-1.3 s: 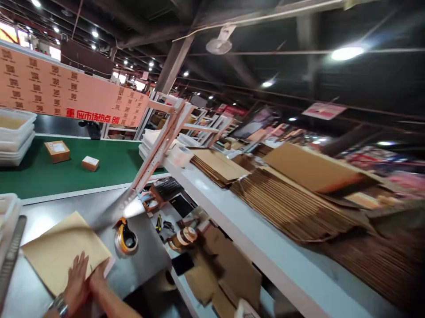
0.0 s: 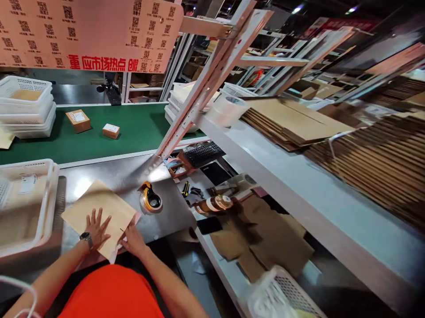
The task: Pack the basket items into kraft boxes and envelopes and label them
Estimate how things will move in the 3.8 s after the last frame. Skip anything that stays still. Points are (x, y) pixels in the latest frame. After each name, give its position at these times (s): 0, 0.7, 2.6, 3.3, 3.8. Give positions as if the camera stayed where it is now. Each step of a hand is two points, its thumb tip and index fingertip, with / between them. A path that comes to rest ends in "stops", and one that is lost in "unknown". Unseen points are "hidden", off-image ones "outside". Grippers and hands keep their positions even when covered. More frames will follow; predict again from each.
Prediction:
kraft padded envelope: (100, 217) (99, 216) (91, 226) (98, 224) (103, 223)
left hand: (107, 233)/(109, 216) (113, 228)/(116, 213) (117, 240)/(118, 209) unknown
right hand: (119, 241)/(116, 223) (116, 241)/(108, 232) unknown

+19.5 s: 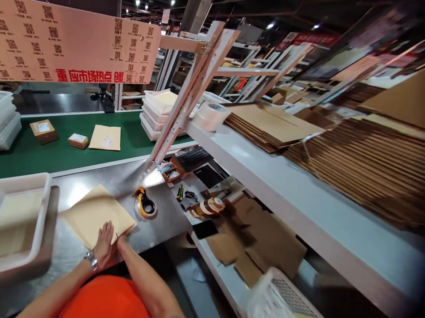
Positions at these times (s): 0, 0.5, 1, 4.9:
kraft padded envelope: (98, 218) (92, 220) (92, 224) (95, 218)
left hand: (107, 245)/(114, 223) (106, 246)/(108, 223) (110, 235)/(114, 222) (94, 278)/(107, 272)

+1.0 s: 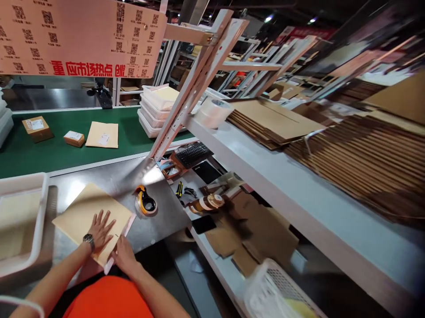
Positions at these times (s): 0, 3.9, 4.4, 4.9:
left hand: (111, 233)/(114, 219) (97, 275)/(109, 269) unknown
right hand: (114, 253)/(113, 235) (117, 230)/(126, 209) unknown

